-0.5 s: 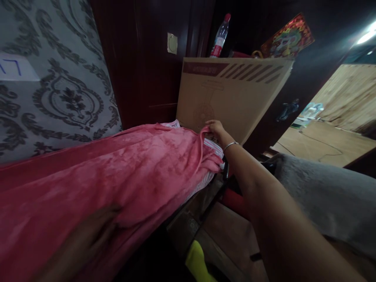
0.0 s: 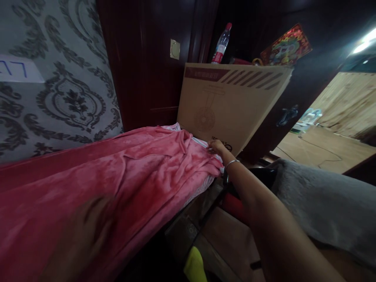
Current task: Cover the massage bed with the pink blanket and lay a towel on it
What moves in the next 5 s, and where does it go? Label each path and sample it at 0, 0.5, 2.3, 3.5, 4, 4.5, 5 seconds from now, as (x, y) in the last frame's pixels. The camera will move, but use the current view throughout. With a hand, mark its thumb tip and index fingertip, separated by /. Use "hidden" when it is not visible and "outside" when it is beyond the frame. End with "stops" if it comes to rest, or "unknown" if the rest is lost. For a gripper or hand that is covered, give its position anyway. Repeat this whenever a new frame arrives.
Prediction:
pink plush blanket: (105, 188) (104, 189) (112, 179) (116, 181) (113, 185) (102, 191) (84, 218)

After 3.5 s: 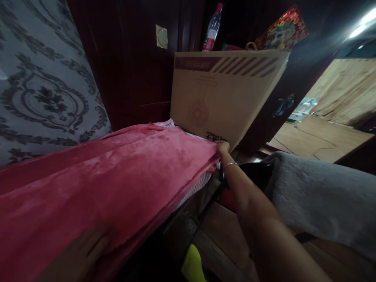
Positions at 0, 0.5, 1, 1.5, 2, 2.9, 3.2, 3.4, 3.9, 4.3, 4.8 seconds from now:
pink plush blanket: (106, 184) (103, 188) (85, 199) (61, 232) (23, 264) (33, 266) (29, 267) (41, 257) (36, 263) (15, 277) (47, 254)
right hand: (214, 141)/(215, 142) (215, 149)/(218, 150) (217, 150)/(218, 145) (167, 186)/(164, 186) (134, 228)/(130, 219) (114, 262)/(91, 267) (119, 249)/(89, 260) (122, 252)/(95, 260) (121, 262)/(91, 273) outside outside

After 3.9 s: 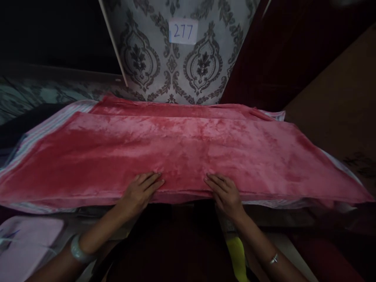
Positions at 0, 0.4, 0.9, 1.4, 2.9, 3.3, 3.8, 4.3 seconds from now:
pink plush blanket: (182, 153) (182, 152) (182, 153) (183, 149) (186, 143) (186, 151) (177, 153) (176, 155)
left hand: (152, 188)/(165, 182) (164, 191)/(173, 185) (170, 129)/(174, 131) unknown
right hand: (213, 188)/(203, 179) (202, 179)/(194, 172) (174, 177)/(169, 171) (173, 178)/(167, 170) (205, 186)/(199, 164) (206, 186)/(200, 165) (180, 180)/(169, 165) (147, 197)/(133, 181)

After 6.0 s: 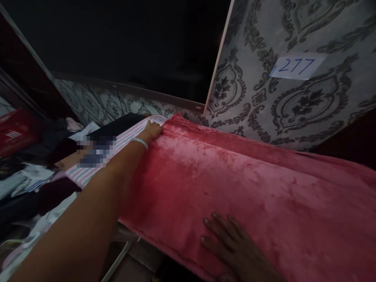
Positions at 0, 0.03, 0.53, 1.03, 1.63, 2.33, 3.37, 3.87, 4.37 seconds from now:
pink plush blanket: (247, 204) (247, 204) (256, 214) (251, 205) (258, 195) (319, 209) (320, 200) (300, 191) (290, 187)
left hand: (162, 133)/(161, 133) (161, 133)/(161, 133) (181, 150)/(181, 140) unknown
right hand: (217, 277)/(201, 240) (217, 278)/(201, 241) (217, 276)/(202, 238) (280, 262)/(262, 232) outside outside outside outside outside

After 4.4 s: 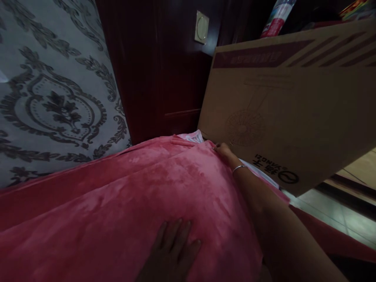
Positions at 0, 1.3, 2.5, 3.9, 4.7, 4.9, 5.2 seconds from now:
pink plush blanket: (115, 219) (114, 222) (122, 224) (83, 280) (107, 261) (97, 256) (106, 255)
left hand: (194, 273)/(198, 240) (189, 260)/(198, 242) (192, 271)/(205, 240) (146, 193)/(146, 190) (138, 166)/(127, 168) unknown
right hand: (212, 147)/(212, 148) (217, 150)/(218, 154) (238, 163)/(241, 167) (243, 169)/(246, 172) stops

